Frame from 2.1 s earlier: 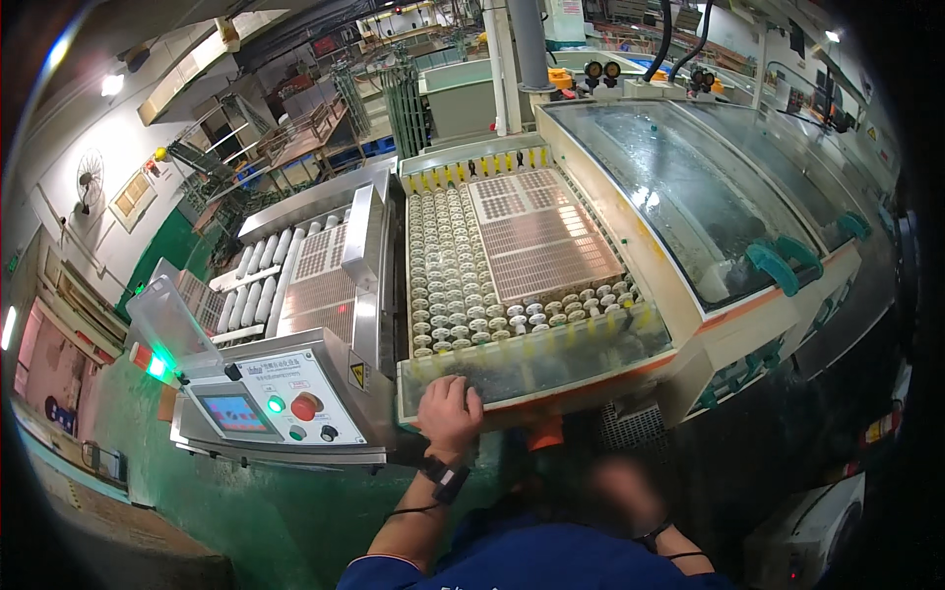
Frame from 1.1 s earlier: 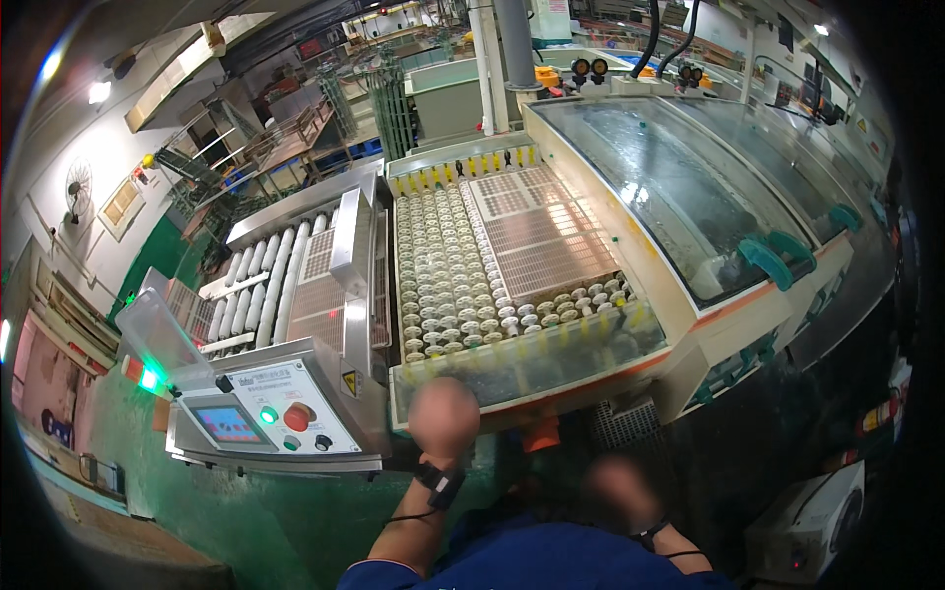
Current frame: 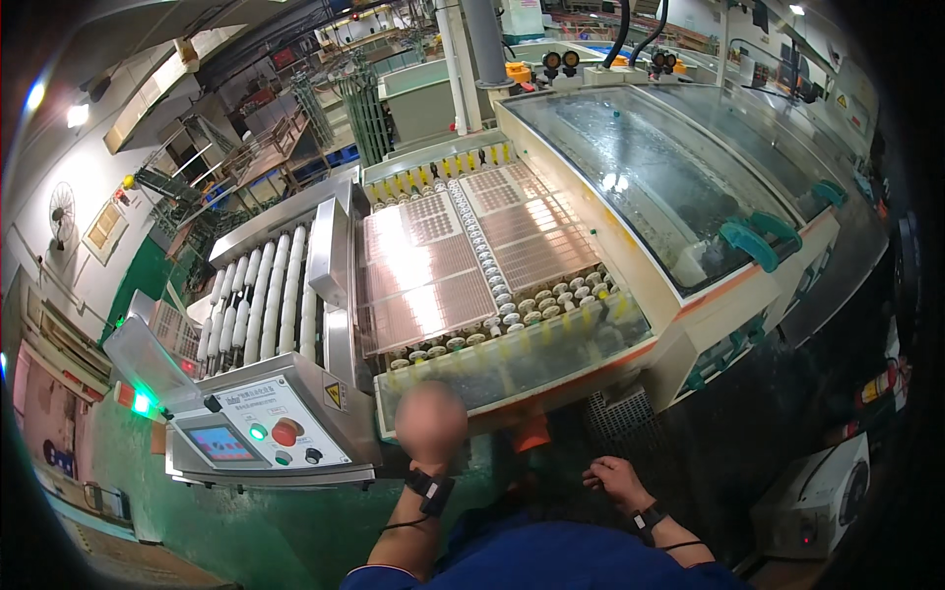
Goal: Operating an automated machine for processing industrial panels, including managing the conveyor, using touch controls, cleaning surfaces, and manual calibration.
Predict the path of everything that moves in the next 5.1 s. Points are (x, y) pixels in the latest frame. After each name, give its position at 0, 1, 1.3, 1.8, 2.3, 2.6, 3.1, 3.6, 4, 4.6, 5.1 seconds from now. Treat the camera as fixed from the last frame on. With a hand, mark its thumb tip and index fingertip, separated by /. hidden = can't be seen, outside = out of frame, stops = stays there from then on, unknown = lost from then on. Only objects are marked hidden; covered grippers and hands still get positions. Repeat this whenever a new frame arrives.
right hand: (595, 466)/(587, 469) (581, 463)/(574, 465) (583, 464)/(577, 464) (586, 466)/(581, 467) (582, 463)/(577, 464) (579, 468)/(575, 471) (578, 466)/(573, 472) (580, 468)/(576, 470) (580, 469)/(576, 471) (632, 417)/(629, 409) (754, 243)/(760, 230)

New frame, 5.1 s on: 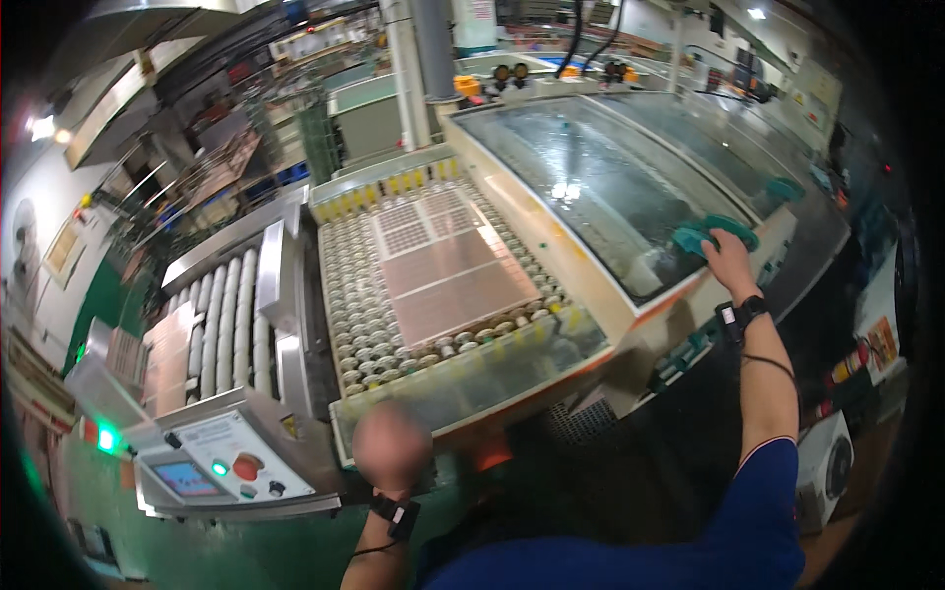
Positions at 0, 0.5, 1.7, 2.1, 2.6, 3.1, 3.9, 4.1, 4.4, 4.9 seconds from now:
left hand: (403, 425)/(395, 412) (367, 436)/(352, 405) (404, 415)/(387, 401) stops

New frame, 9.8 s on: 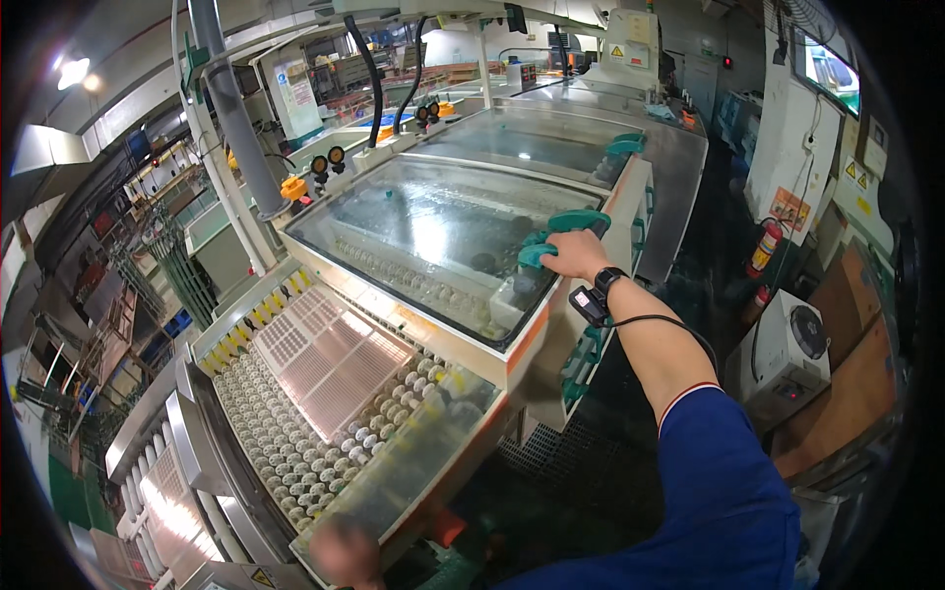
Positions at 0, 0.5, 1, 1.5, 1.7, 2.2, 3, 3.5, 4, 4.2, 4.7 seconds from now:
left hand: (353, 528)/(341, 523) (355, 530)/(340, 523) (356, 528)/(341, 523) (355, 528)/(341, 524) (356, 528)/(341, 523) (355, 528)/(340, 523) (356, 530)/(341, 524) (358, 535)/(341, 528) (496, 459)/(487, 462) (572, 409)/(568, 418) (653, 277)/(649, 272)
right hand: (546, 257)/(554, 249) (548, 257)/(555, 246) (553, 254)/(558, 242) (552, 252)/(556, 238) (553, 252)/(557, 237) (552, 253)/(556, 238) (551, 253)/(557, 241) (545, 257)/(553, 245) (590, 269)/(580, 253) (652, 288)/(640, 282) (714, 239)/(707, 239)

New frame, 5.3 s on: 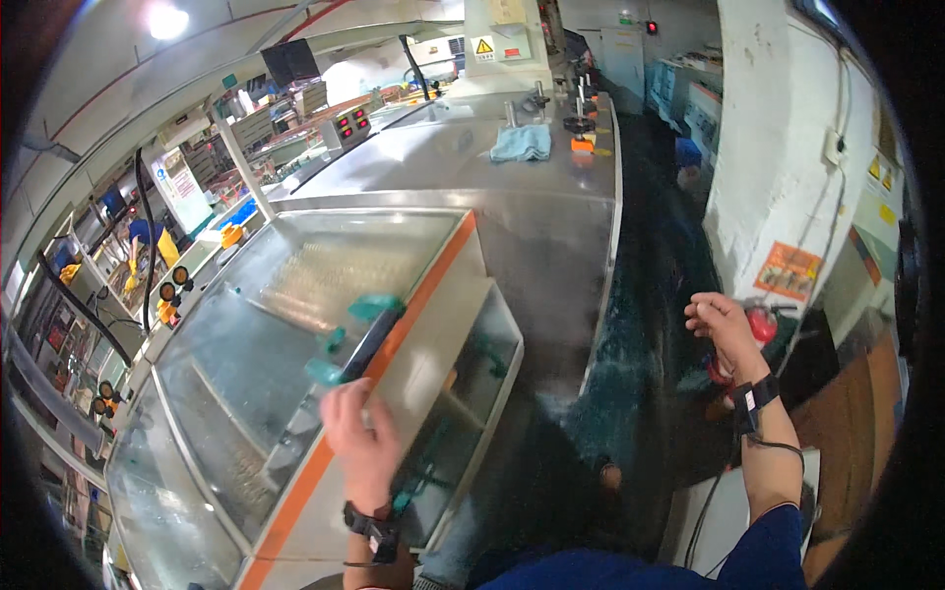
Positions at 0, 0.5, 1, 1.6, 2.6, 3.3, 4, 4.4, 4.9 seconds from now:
left hand: (377, 400)/(370, 387) (361, 328)/(347, 340) (343, 350)/(332, 363) (545, 214)/(530, 207) (602, 188)/(582, 178) (601, 190)/(583, 180) (602, 185)/(583, 177) stops
right hand: (701, 304)/(692, 300) (611, 114)/(609, 114) (546, 100)/(545, 107) (571, 110)/(571, 116) (556, 109)/(556, 117) (575, 111)/(576, 117) (561, 83)/(555, 79) (567, 88)/(566, 94) (582, 95)/(582, 97)

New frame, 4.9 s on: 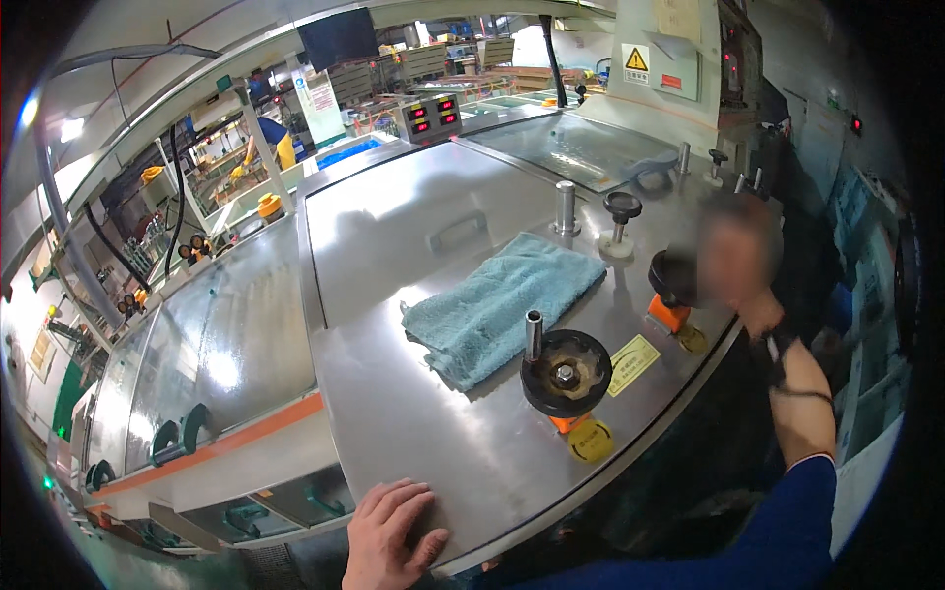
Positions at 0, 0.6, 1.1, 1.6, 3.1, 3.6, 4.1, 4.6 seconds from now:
left hand: (444, 529)/(433, 495) (432, 520)/(420, 489) (405, 514)/(389, 483) (409, 516)/(394, 485) (413, 517)/(401, 486) stops
right hand: (695, 244)/(697, 246) (660, 214)/(663, 221) (703, 221)/(705, 238) (703, 215)/(706, 233) (623, 232)/(620, 235) (559, 327)/(565, 318) (569, 368)/(590, 355) (581, 341)/(602, 327)

